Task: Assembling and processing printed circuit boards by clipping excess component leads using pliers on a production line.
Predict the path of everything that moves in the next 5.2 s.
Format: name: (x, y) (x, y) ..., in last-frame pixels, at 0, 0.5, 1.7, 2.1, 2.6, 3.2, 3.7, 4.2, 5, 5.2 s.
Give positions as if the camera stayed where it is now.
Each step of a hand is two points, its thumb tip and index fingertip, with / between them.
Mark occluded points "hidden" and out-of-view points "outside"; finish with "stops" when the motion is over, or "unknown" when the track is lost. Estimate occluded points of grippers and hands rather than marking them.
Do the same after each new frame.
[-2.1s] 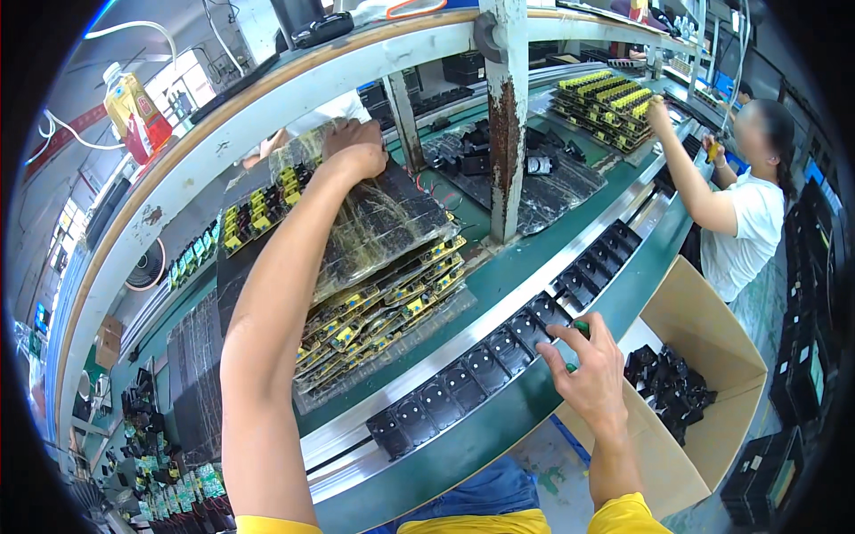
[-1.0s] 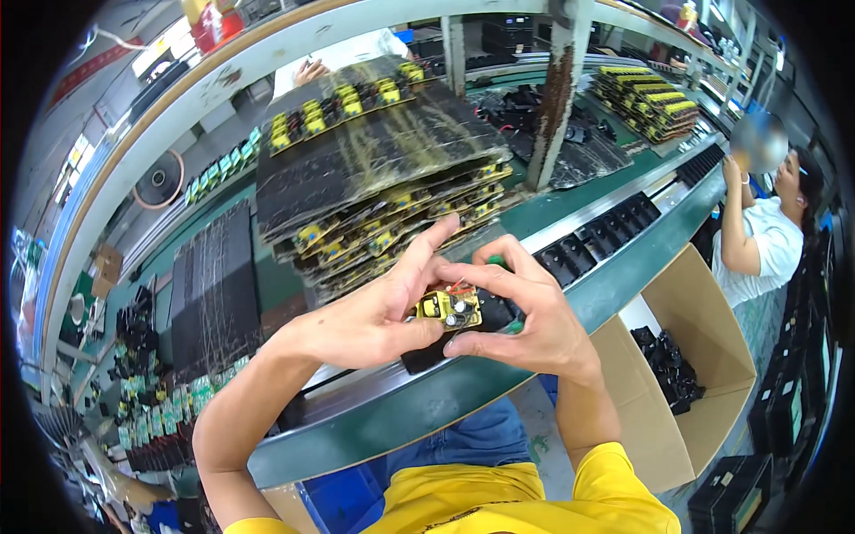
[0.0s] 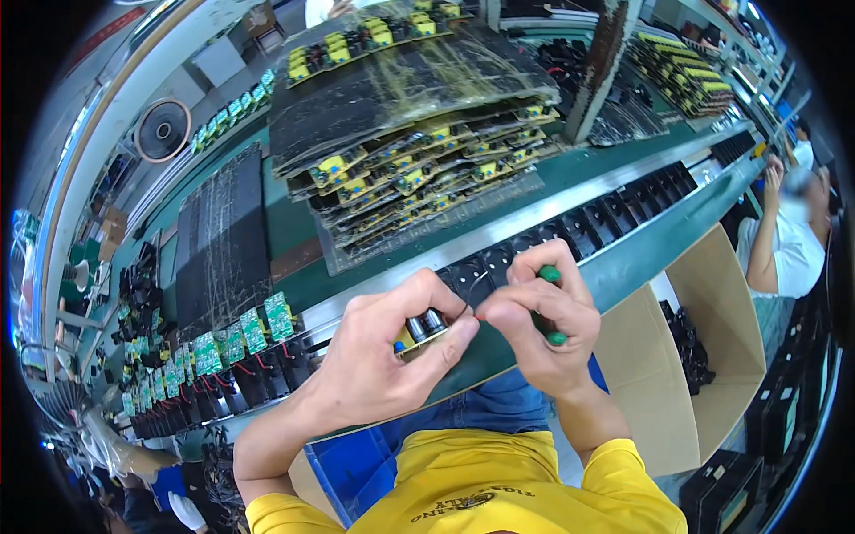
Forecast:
green-handled pliers: (548, 302) (516, 306) (482, 322) (482, 320) (483, 320) (485, 316) (463, 255) (446, 273) (491, 316) (491, 317)
small wired circuit board: (421, 332) (390, 298) (380, 296) (388, 300) (385, 294) (381, 301) (393, 301) (400, 307) stops
left hand: (464, 335)/(455, 324) (433, 296)/(426, 297) (410, 292)/(403, 289) (416, 295)/(407, 292) (416, 293)/(410, 293) (410, 296)/(412, 290) (410, 297)/(416, 292) (415, 297)/(420, 292) (430, 289)/(428, 287) (430, 287)/(428, 286)
right hand: (470, 329)/(476, 311) (472, 314)/(475, 294) (460, 328)/(461, 316) (461, 328)/(462, 315) (464, 328)/(462, 315) (459, 327)/(455, 299) (498, 187)/(448, 208) (463, 206)/(448, 226) (475, 322)/(466, 308) (474, 323)/(467, 309)

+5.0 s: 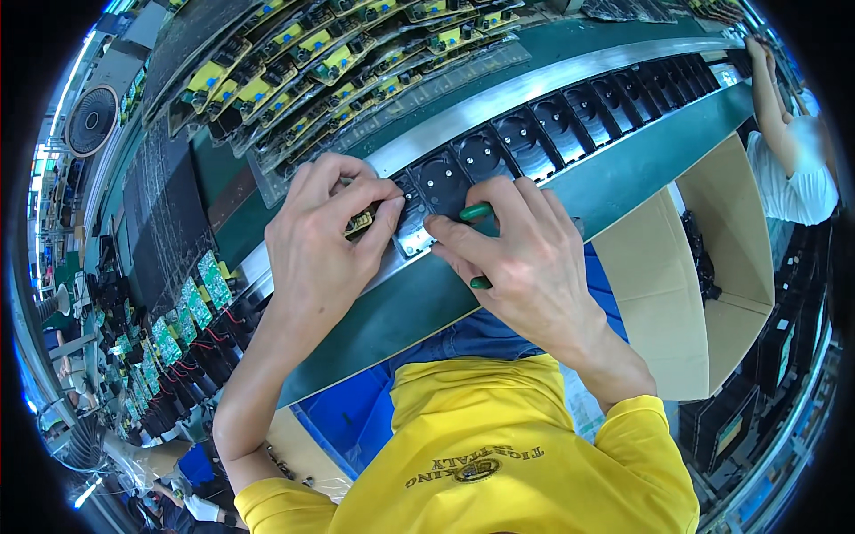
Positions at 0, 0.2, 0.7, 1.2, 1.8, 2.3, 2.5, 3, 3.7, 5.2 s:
green-handled pliers: (476, 230) (475, 232) (476, 228) (432, 157) (419, 187) (471, 228) (459, 231) (656, 99) (643, 131) (577, 264)
small wired circuit board: (358, 222) (360, 221) (370, 215) hidden hidden (397, 132) (337, 168) (229, 257) (225, 265) (225, 265)
small wired circuit board: hidden hidden hidden hidden hidden hidden hidden (147, 15) outside (423, 369)
black plastic housing: (410, 218) (410, 218) (410, 218) (410, 218) (410, 218) (402, 218) (403, 220) (265, 318) (258, 310) (258, 310)
left hand: (388, 203)/(385, 200) (388, 200)/(385, 199) (392, 200)/(390, 198) (388, 204)/(385, 204) (410, 197)/(402, 195) (383, 161)/(387, 134) (387, 174)/(398, 134) (257, 300)/(254, 274) (202, 6)/outside (470, 235)/(471, 231)
right hand: (454, 240)/(439, 223) (454, 240)/(441, 224) (451, 241)/(441, 223) (473, 40)/(378, 87) (428, 78)/(416, 119) (450, 244)/(442, 229) (452, 242)/(442, 224) (629, 95)/(639, 97) (589, 141)/(598, 112) (510, 226)/(515, 200)

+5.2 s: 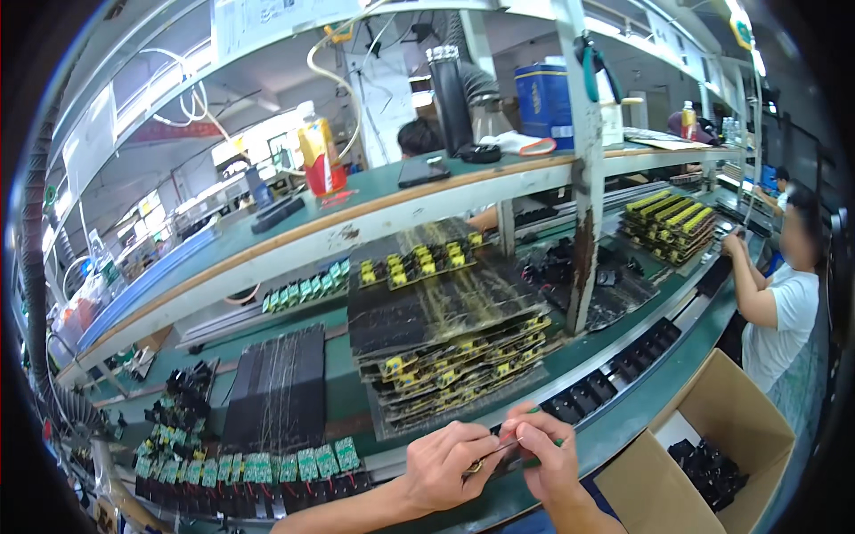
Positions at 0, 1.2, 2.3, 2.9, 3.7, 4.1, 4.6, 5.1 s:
green-handled pliers: (537, 454) (513, 466) (515, 466) (518, 458) (493, 422) (510, 415) (518, 459) (519, 460)
small wired circuit board: (476, 466) (441, 439) (445, 439) (450, 443) (451, 436) (455, 453) (458, 444) (461, 445)
left hand: (496, 445)/(496, 438) (456, 445)/(451, 445) (458, 447)/(452, 445) (460, 449)/(460, 445) (457, 447)/(464, 448) (461, 450)/(464, 449) (470, 447)/(470, 444) (470, 445)/(470, 442)
right hand: (511, 443)/(511, 431) (492, 472)/(493, 461) (492, 473)/(494, 463) (484, 468)/(490, 445) (504, 379)/(485, 394) (506, 389)/(489, 381) (499, 469)/(497, 455) (497, 469)/(498, 457)

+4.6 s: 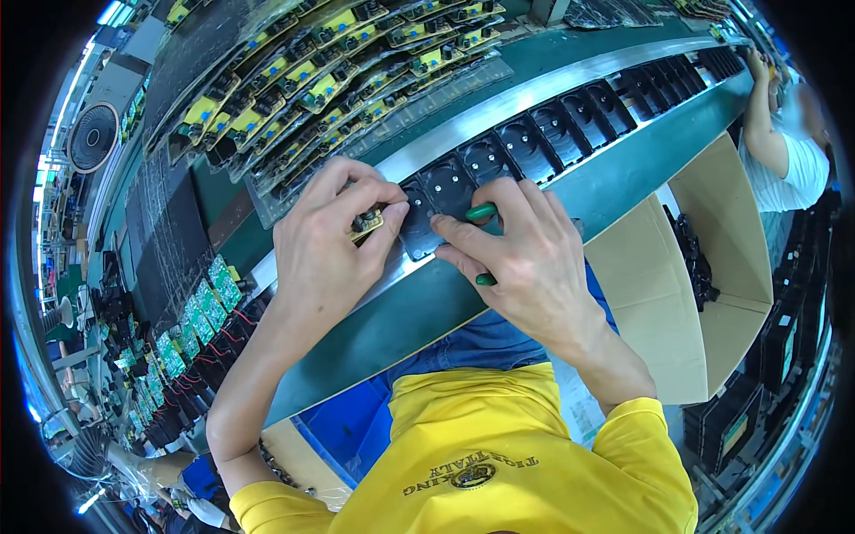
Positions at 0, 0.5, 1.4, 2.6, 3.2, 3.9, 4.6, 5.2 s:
green-handled pliers: (481, 227) (482, 228) (485, 225) (427, 184) (476, 232) (621, 117) (592, 130) (556, 138)
small wired circuit board: (366, 223) (372, 221) (381, 220) hidden (397, 126) (244, 264) (208, 305) (208, 305)
small wired circuit board: hidden hidden hidden hidden hidden (145, 36) (146, 42) (187, 59)
black plastic housing: (418, 220) (418, 220) (418, 220) (418, 220) (407, 225) (270, 324) (226, 365) (226, 365)
left hand: (393, 213)/(392, 206) (392, 208)/(392, 201) (396, 206)/(395, 200) (420, 205)/(413, 200) (402, 156)/(408, 122) (288, 309)/(284, 294) (164, 54)/(158, 35) (206, 65)/outside
right hand: (450, 245)/(443, 221) (448, 246)/(444, 225) (452, 246)/(446, 223) (448, 83)/(428, 116) (456, 249)/(452, 228) (592, 115)/(604, 116) (548, 143)/(560, 125) (473, 174)/(459, 105)

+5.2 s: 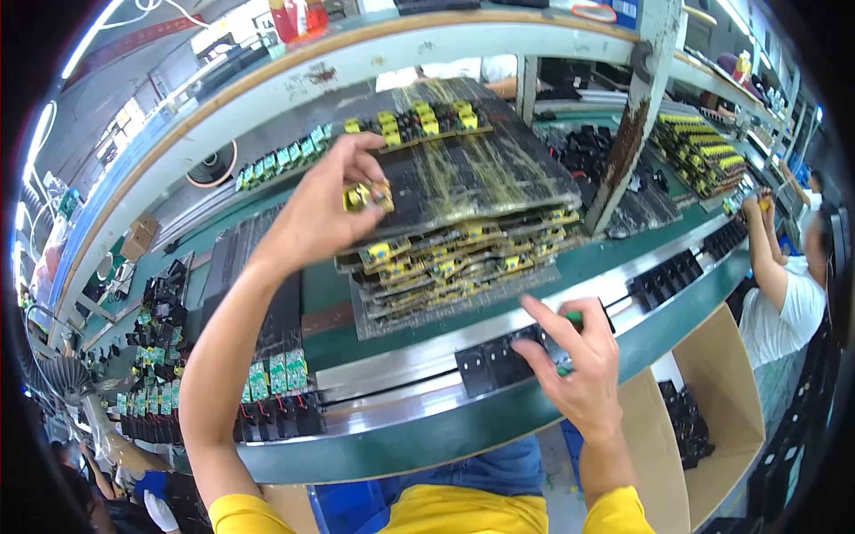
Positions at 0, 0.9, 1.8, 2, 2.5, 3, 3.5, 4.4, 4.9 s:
green-handled pliers: (572, 331) (556, 378) (508, 388) (508, 388) (531, 348) (487, 339) (542, 335) (520, 380) (521, 377)
small wired circuit board: (366, 198) (447, 372) (433, 351) (433, 353) (433, 365) (436, 367) (441, 364) (447, 362) (461, 362)
left hand: (373, 208)/(381, 152) (475, 377)/(477, 371) (440, 362)/(438, 359) (440, 363)/(437, 360) (439, 369)/(447, 364) (442, 364)/(449, 361) (448, 365)/(448, 362) (456, 357)/(454, 357) (460, 357)/(459, 356)
right hand: (522, 346)/(525, 308) (500, 388)/(506, 370) (484, 394)/(485, 382) (483, 395)/(484, 382) (496, 359)/(488, 334) (519, 286)/(484, 300) (527, 328)/(507, 308) (491, 389)/(498, 373) (492, 387)/(496, 364)

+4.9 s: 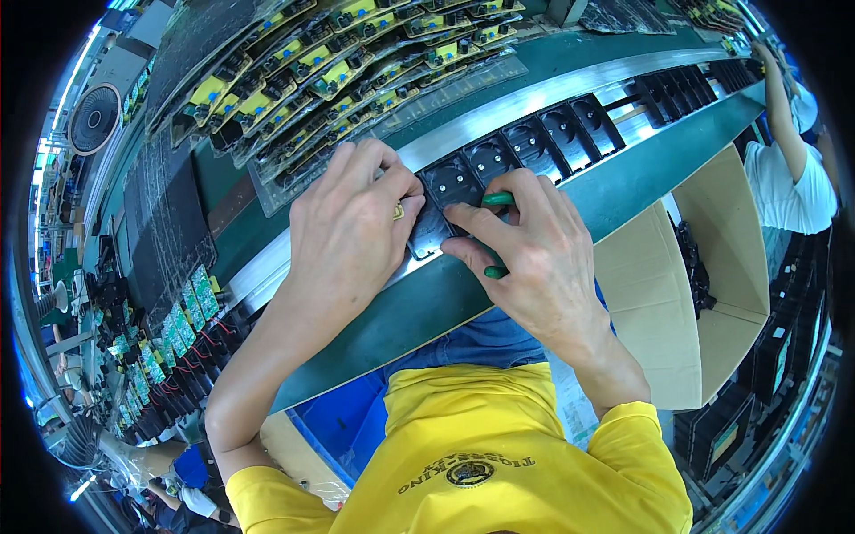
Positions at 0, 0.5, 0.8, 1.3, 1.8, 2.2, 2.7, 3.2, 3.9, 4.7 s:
green-handled pliers: (497, 218) (442, 168) (404, 172) (482, 198) (465, 231) (613, 126) (603, 146) (571, 161) (569, 199) (506, 220)
small wired circuit board: (397, 211) (386, 221) (384, 224) (371, 184) (359, 142) (228, 292) (219, 288) stops
small wired circuit board: hidden hidden hidden hidden hidden outside outside (160, 20) (429, 234) (374, 185)
black plastic housing: (427, 224) (427, 224) (427, 224) (427, 224) (409, 224) (255, 336) (232, 349) (232, 349) (232, 349) hidden
left hand: (400, 201)/(398, 200) (395, 217)/(390, 214) (395, 219)/(389, 217) (401, 219)/(393, 212) (397, 212)/(408, 161) (253, 331)/(264, 302) outside (185, 30)/(177, 0) (404, 293)/(380, 218) (404, 189)/(392, 189)
right hand: (456, 239)/(453, 203) (472, 67)/(385, 95) (430, 77)/(382, 125) (425, 209)/(392, 158) (447, 242)/(443, 213) (574, 122)/(593, 124) (560, 155)/(575, 141) (502, 190)/(507, 150) (468, 221)/(449, 201) (471, 234)/(473, 206)

